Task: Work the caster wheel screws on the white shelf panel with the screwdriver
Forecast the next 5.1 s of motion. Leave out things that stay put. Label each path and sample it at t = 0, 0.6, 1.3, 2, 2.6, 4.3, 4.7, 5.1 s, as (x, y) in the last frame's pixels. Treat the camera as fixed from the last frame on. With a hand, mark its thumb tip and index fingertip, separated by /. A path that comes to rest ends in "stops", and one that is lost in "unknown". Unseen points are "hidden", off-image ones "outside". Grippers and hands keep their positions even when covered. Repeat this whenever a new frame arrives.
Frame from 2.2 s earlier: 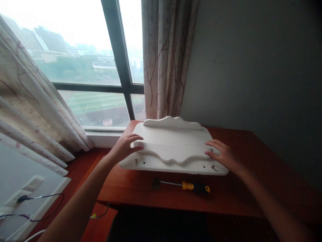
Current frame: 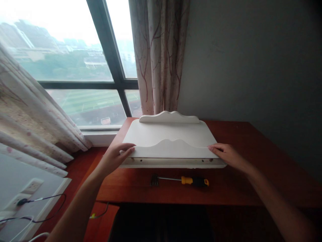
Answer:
white scalloped rail: (169, 118) (169, 118) (169, 118) (169, 118) (169, 118) (173, 167) stops
white scalloped rail: (172, 149) (173, 153) (173, 156) (172, 156) (173, 157) hidden hidden hidden
left hand: (135, 150)/(135, 149) (133, 155)/(133, 150) (131, 159)/(131, 154) (131, 160)/(132, 156) (124, 141)/(124, 140) (129, 134)/(130, 127) (129, 134)/(130, 128) (127, 134)/(129, 128)
right hand: (209, 148)/(207, 153) (213, 153)/(210, 151) (215, 159)/(211, 157) (214, 158)/(210, 156) (215, 140)/(213, 138) (217, 135)/(211, 129) (214, 136)/(209, 129) (216, 136)/(212, 128)

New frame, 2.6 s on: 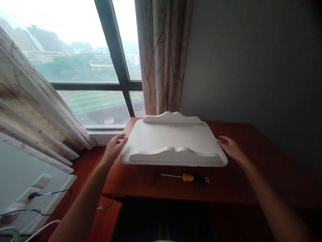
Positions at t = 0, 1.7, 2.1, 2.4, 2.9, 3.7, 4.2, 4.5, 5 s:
white scalloped rail: (172, 118) (175, 164) (175, 165) (175, 167) (174, 167) (174, 168) hidden hidden hidden
yellow and black screwdriver: (188, 177) (188, 177) (188, 177) (188, 177) (188, 177) (188, 177) (188, 177) (188, 177) (195, 180)
left hand: (130, 138)/(128, 138) (134, 132)/(135, 126) (134, 133)/(135, 127) (131, 132)/(133, 127) (131, 134)/(131, 132) (124, 154)/(120, 159) (148, 182)/(150, 182) (155, 181)/(157, 179) (159, 182)/(161, 177)
right hand: (215, 139)/(214, 138) (218, 135)/(212, 129) (215, 136)/(211, 129) (217, 136)/(213, 128) (215, 131)/(214, 130) (241, 144)/(234, 140) (203, 186)/(197, 176) (202, 183)/(196, 176) (209, 185)/(203, 179)

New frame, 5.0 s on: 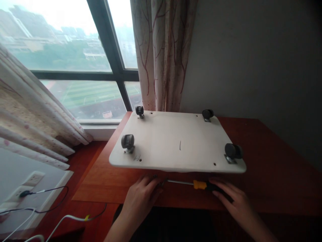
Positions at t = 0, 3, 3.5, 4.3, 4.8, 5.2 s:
yellow and black screwdriver: (200, 185) (265, 153) (258, 145) (244, 148) (240, 146) (242, 150)
small dark screw: hidden (212, 160) (217, 161) (224, 167) (220, 166) (220, 167)
left hand: (158, 188)/(161, 182) (215, 162)/(220, 156) (219, 163)/(224, 159) (199, 166)/(204, 161) (155, 178)/(162, 165) (152, 180)/(161, 165)
right hand: (215, 191)/(209, 183) (288, 148)/(290, 123) (271, 131)/(263, 109) (247, 135)/(244, 118) (245, 132)/(240, 117) (252, 138)/(239, 118)

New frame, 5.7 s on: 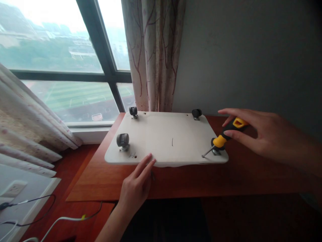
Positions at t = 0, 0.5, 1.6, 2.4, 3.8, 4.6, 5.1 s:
yellow and black screwdriver: (220, 141) (220, 141) (221, 143) (221, 142) (223, 162) (209, 164) (207, 164)
left hand: (146, 175)/(155, 161) (146, 175)/(155, 161) (147, 175)/(155, 161) (150, 179)/(155, 163) (163, 181)/(166, 181) (167, 185)/(168, 186) (168, 183)/(170, 183)
right hand: (226, 129)/(218, 113) (231, 133)/(219, 121) (228, 135)/(223, 120) (228, 134)/(224, 118) (242, 146)/(236, 138) (227, 151)/(225, 145) (223, 157)/(222, 146)

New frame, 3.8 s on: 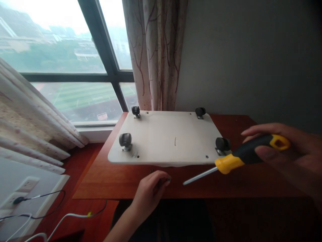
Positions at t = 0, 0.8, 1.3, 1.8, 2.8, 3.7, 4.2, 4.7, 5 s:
yellow and black screwdriver: (229, 163) (214, 166) (212, 166) (219, 126) (196, 95) (199, 95) (199, 97) stops
small dark screw: (168, 180) (169, 184) (170, 183) (180, 144) (191, 113) stops
left hand: (166, 181)/(169, 181) (170, 186)/(171, 187) (171, 184)/(173, 184) (181, 146)/(182, 144) (190, 113)/(191, 113) (140, 165)/(146, 157) (141, 176)/(145, 162) stops
right hand: (250, 147)/(244, 138) (234, 152)/(231, 146) (229, 159)/(228, 147) (235, 111)/(231, 89) (194, 87)/(195, 82) (195, 86)/(198, 84) (196, 85)/(200, 85) (198, 86)/(202, 87) (200, 87)/(202, 85)

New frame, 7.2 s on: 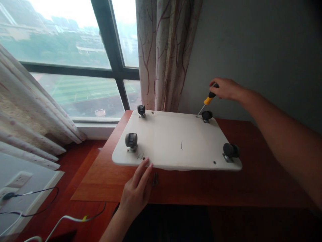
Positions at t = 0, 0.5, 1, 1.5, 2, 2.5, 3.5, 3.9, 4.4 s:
yellow and black screwdriver: (208, 101) (206, 100) (207, 101) (208, 102) (209, 100) (220, 151) (206, 168) (204, 164) (202, 165)
small dark screw: hidden hidden hidden hidden hidden hidden (165, 183) (150, 170) (144, 156)
left hand: (145, 179)/(151, 165) (145, 179)/(152, 165) (146, 180)/(151, 166) (146, 180)/(152, 165) (145, 185)/(153, 175) (153, 185)/(159, 181) (165, 185)/(165, 184) (148, 169)/(150, 169) (143, 156)/(144, 154)
right hand: (206, 91)/(208, 89) (205, 91)/(209, 88) (203, 89)/(213, 84) (203, 86)/(216, 89) (211, 85)/(219, 84) (232, 133)/(235, 133) (216, 154)/(221, 156) (217, 150)/(221, 152) (214, 152)/(218, 154)

